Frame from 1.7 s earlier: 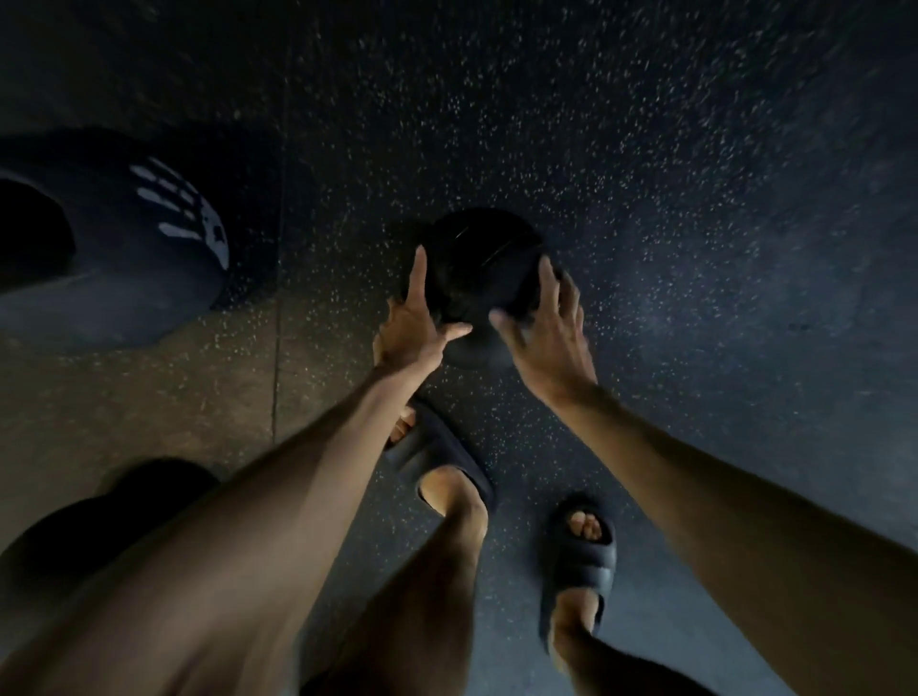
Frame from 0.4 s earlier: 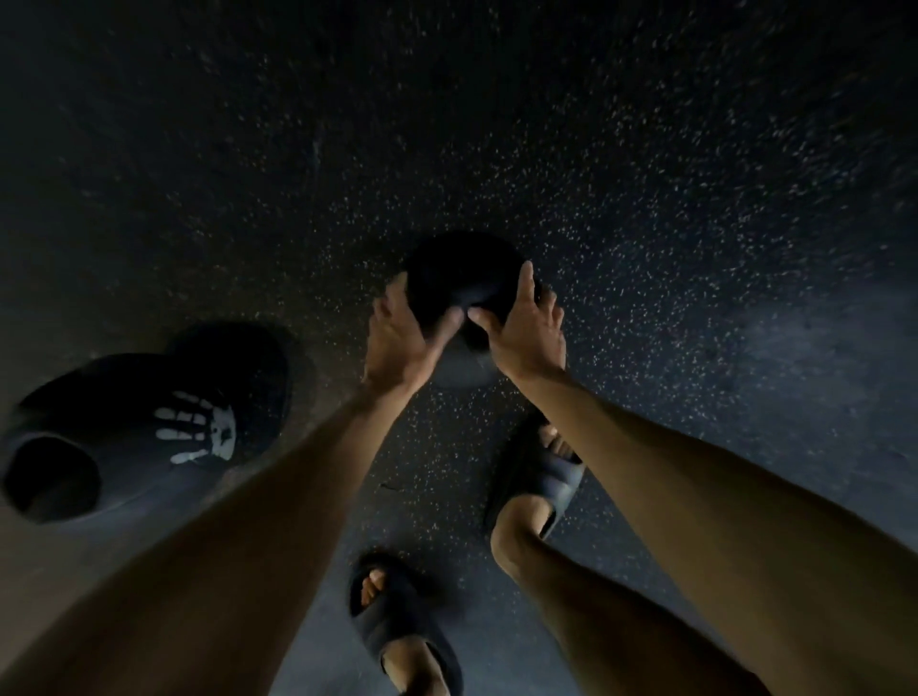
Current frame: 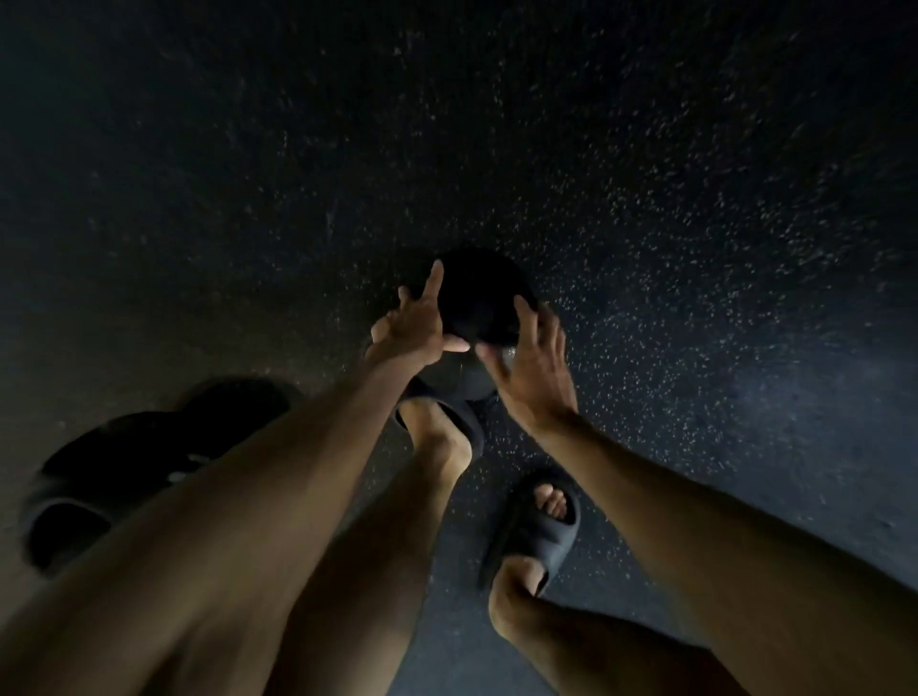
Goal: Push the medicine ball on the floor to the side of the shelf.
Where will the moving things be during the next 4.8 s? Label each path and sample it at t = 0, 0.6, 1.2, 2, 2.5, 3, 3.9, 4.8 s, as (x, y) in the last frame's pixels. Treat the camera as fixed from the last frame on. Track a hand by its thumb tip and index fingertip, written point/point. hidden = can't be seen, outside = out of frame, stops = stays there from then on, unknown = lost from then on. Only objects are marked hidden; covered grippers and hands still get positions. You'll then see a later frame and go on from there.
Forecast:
small black ribbed medicine ball: (470, 323) (485, 242) (495, 168) (515, 66) outside outside outside outside
left hand: (466, 336)/(435, 254) (498, 237)/(446, 158) (489, 37)/(450, 54) outside outside outside outside outside
right hand: (479, 344)/(525, 296) (500, 156)/(540, 159) (499, 93)/(552, 68) outside outside outside outside outside

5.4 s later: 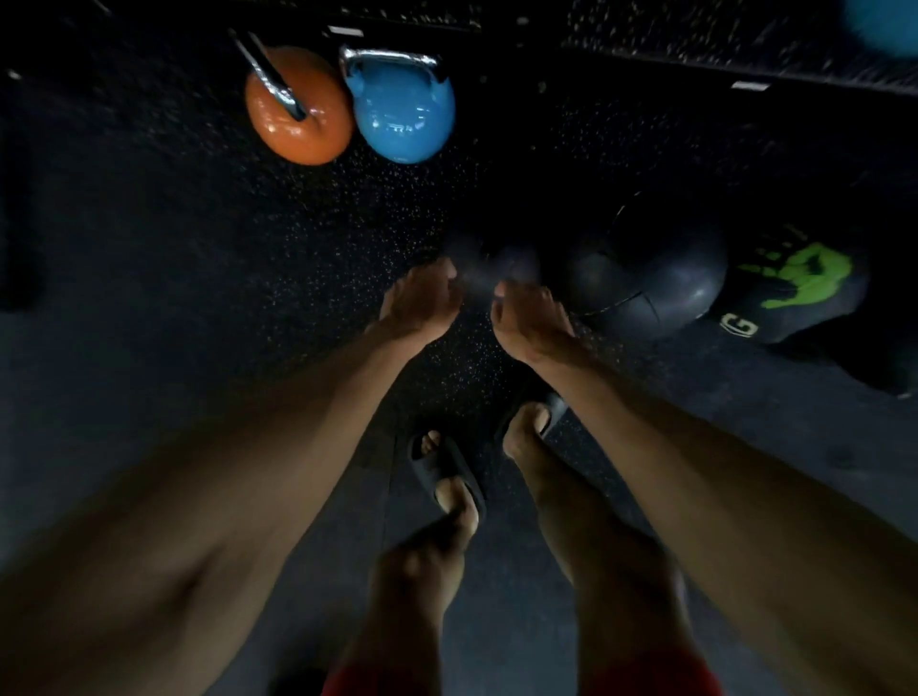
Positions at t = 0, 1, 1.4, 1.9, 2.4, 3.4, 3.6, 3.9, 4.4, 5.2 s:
black handled medicine ball with gray handprint: hidden outside outside outside outside outside outside outside outside (303, 693)
left hand: (452, 284)/(446, 279) outside outside outside outside outside outside outside outside outside
right hand: (497, 304)/(499, 295) outside outside outside outside outside outside outside outside outside

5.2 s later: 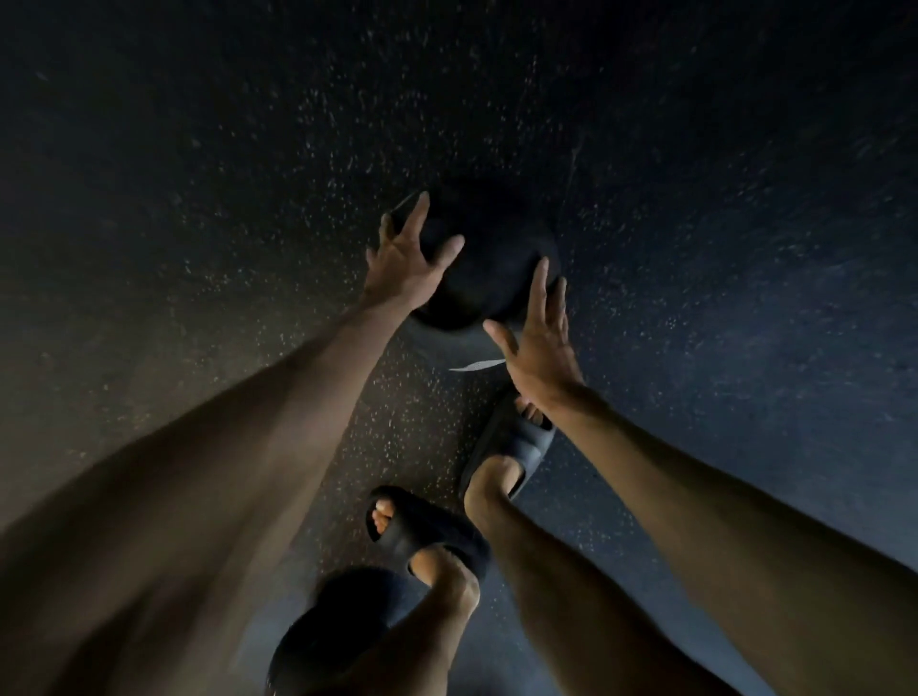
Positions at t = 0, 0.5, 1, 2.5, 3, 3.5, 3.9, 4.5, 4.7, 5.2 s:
black handled medicine ball with gray handprint: (473, 280) (494, 202) (481, 95) outside outside outside outside outside outside outside
left hand: (463, 237)/(424, 190) (511, 227)/(449, 112) (483, 2)/outside outside outside outside outside outside outside outside
right hand: (491, 307)/(550, 258) (547, 140)/(579, 150) (485, 31)/outside outside outside outside outside outside outside outside

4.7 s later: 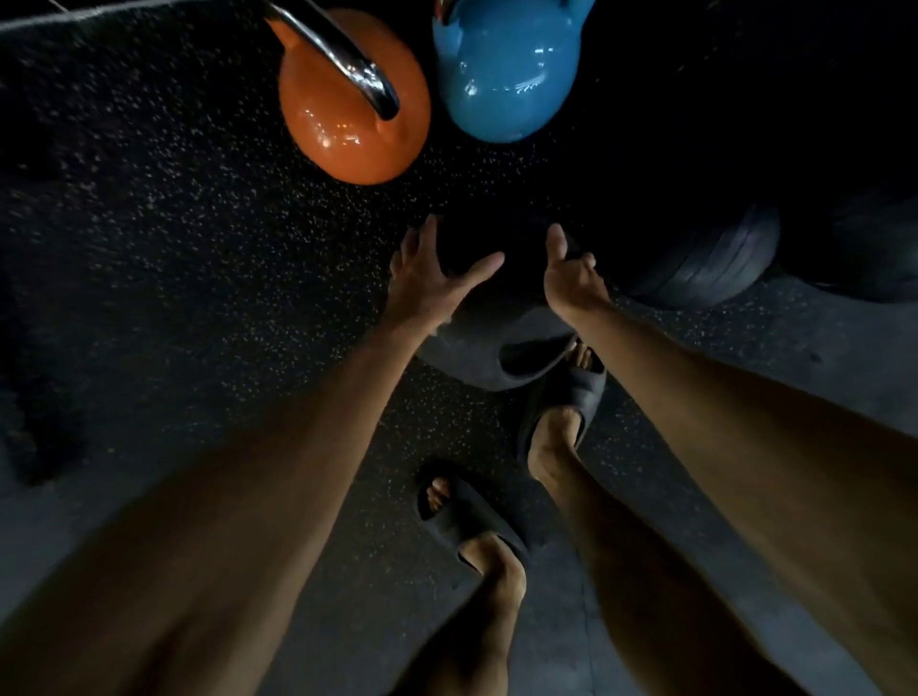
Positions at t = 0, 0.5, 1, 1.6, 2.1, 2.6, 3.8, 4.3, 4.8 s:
black handled medicine ball with gray handprint: (491, 299) (528, 246) (513, 220) (505, 262) (505, 262) hidden hidden hidden hidden
left hand: (499, 255)/(432, 217) (589, 186)/(548, 149) (522, 232)/(497, 197) outside unknown
right hand: (562, 246)/(580, 238) (612, 237)/(623, 270) (580, 248)/(590, 256) outside unknown

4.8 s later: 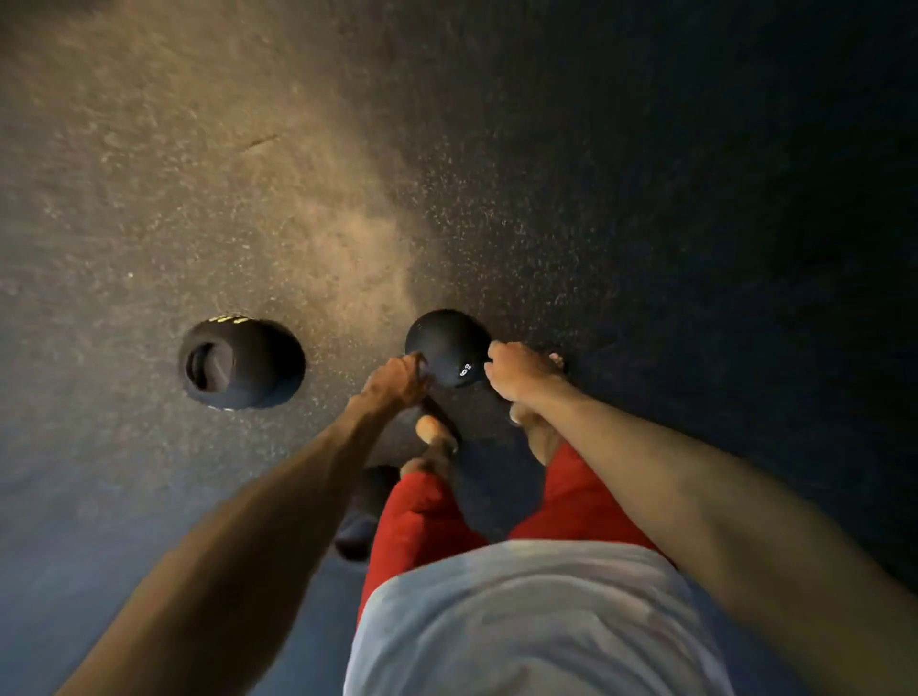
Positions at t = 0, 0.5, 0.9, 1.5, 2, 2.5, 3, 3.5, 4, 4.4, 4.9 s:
black medicine ball with white KG label: (448, 347) (448, 347) (446, 345) (475, 330) (514, 318) (546, 306) (578, 290) (603, 281) (636, 261) (655, 254) (688, 238)
left hand: (429, 376)/(420, 369) (418, 361)/(413, 353) (421, 350)/(411, 339) (472, 331)/(446, 308) (545, 307)/(509, 281) (555, 312)/(552, 278) (615, 275)/(593, 255) (609, 276)/(628, 243) (658, 235)/(655, 220) (667, 240)/(679, 210) (725, 205)/(709, 196)
right hand: (493, 358)/(497, 355) (445, 369)/(460, 357) (424, 358)/(470, 343) (498, 319)/(516, 322) (496, 339)/(537, 333) (572, 311)/(586, 319) (579, 292)/(612, 302) (637, 275)/(648, 290) (644, 258)/(675, 271) (696, 241)/(700, 264) (711, 224)/(739, 235)

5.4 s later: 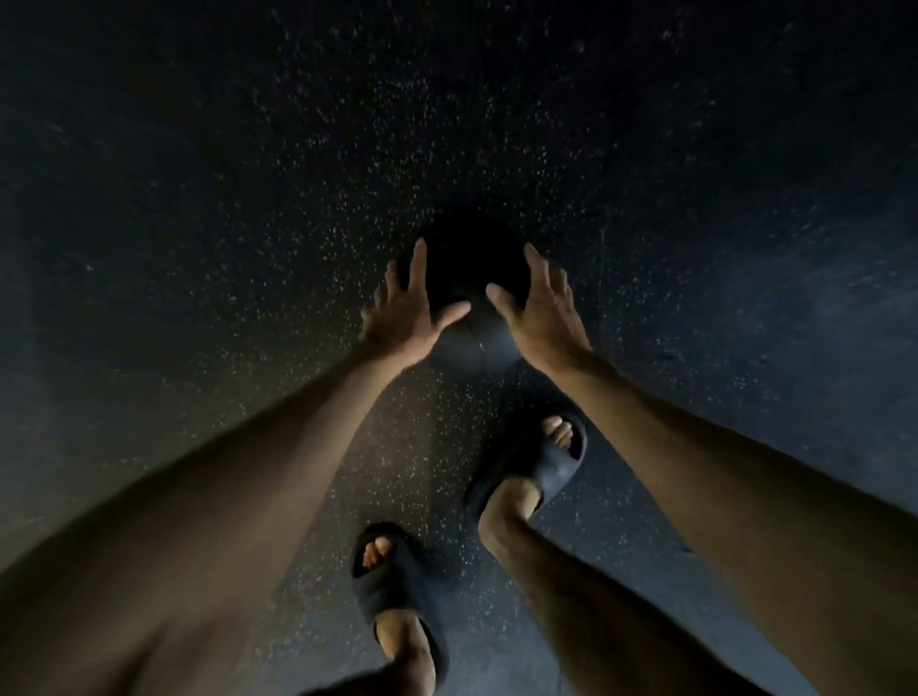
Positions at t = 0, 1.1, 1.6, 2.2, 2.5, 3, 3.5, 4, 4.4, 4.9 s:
black medicine ball with white KG label: (470, 299) (461, 81) outside outside outside outside outside outside outside outside
left hand: (469, 300)/(417, 241) (453, 61)/(403, 41) (457, 38)/outside outside outside outside outside outside outside outside
right hand: (488, 286)/(531, 244) (447, 103)/(518, 45) outside outside outside outside outside outside outside outside

